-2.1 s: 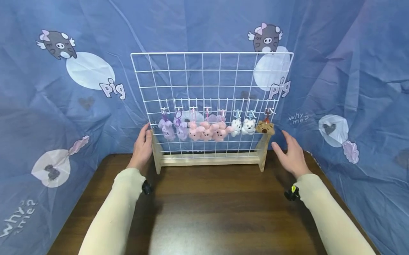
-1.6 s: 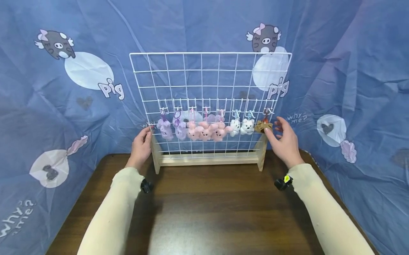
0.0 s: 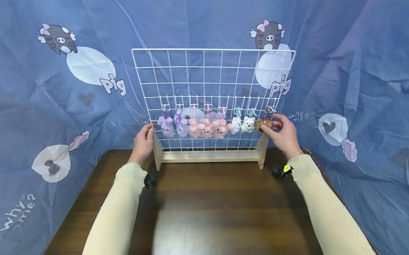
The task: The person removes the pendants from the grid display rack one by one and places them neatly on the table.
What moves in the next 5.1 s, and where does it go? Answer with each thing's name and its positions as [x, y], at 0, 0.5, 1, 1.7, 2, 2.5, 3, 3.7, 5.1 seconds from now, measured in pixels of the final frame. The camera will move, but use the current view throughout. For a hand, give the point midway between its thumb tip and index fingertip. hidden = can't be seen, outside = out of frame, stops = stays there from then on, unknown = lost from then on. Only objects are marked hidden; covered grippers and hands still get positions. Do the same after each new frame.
brown koala plush pendant: [261, 125] [260, 126] [261, 129] [265, 130] [268, 129] [262, 138] [255, 152] [249, 167] [247, 181]
right hand: [262, 121] [260, 121] [261, 122] [265, 124] [268, 124] [263, 132] [254, 145] [249, 161] [246, 175]

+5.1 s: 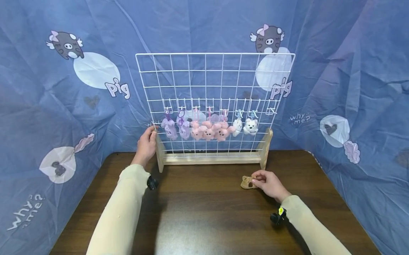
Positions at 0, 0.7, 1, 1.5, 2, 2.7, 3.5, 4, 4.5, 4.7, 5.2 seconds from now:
right hand: [247, 177] [250, 169] [251, 161] [258, 139] [255, 131] [249, 127] [246, 126] [243, 127] [244, 128] [246, 129] [249, 130]

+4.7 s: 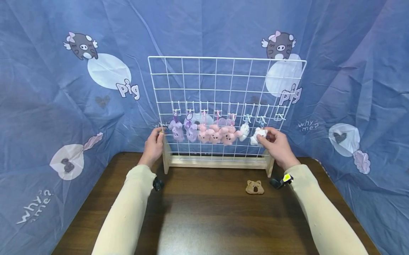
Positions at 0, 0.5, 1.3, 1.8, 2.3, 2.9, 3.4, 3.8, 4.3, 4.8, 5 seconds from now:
white bear plush pendant: [258, 136] [260, 139] [261, 139] [260, 138] [254, 143] [247, 151] [239, 158] [235, 164] [235, 172] [235, 180] [235, 182]
right hand: [253, 133] [256, 134] [256, 134] [256, 134] [251, 139] [245, 147] [237, 154] [233, 159] [233, 166] [233, 173] [233, 175]

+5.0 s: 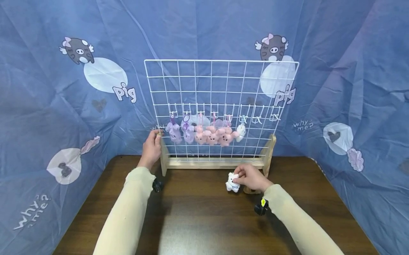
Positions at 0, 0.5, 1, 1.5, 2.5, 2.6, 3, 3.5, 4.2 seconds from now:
right hand: [230, 175] [229, 179] [228, 180] [228, 178] [241, 143] [241, 140] [241, 132] [239, 128] [238, 128]

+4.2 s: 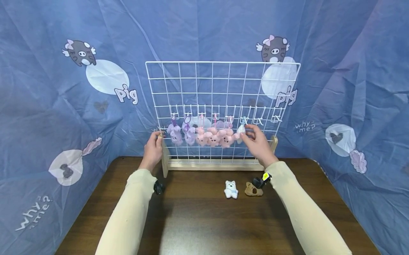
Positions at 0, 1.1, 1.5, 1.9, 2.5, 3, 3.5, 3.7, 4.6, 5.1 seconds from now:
white bear plush pendant: [241, 132] [241, 134] [243, 136] [244, 137] [245, 140] [244, 140] [241, 142] [238, 145] [226, 158] [222, 164]
right hand: [239, 129] [237, 132] [238, 131] [237, 134] [240, 136] [240, 137] [236, 139] [234, 142] [222, 154] [217, 160]

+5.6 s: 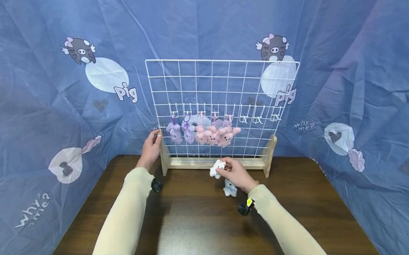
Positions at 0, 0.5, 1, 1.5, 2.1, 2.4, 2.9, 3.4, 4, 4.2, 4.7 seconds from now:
white bear plush pendant: [217, 169] [213, 177] [210, 184] stops
right hand: [215, 165] [211, 172] [208, 179] [208, 180] [208, 179] [210, 169] [225, 144] [233, 130] [228, 133] [226, 134] [224, 135]

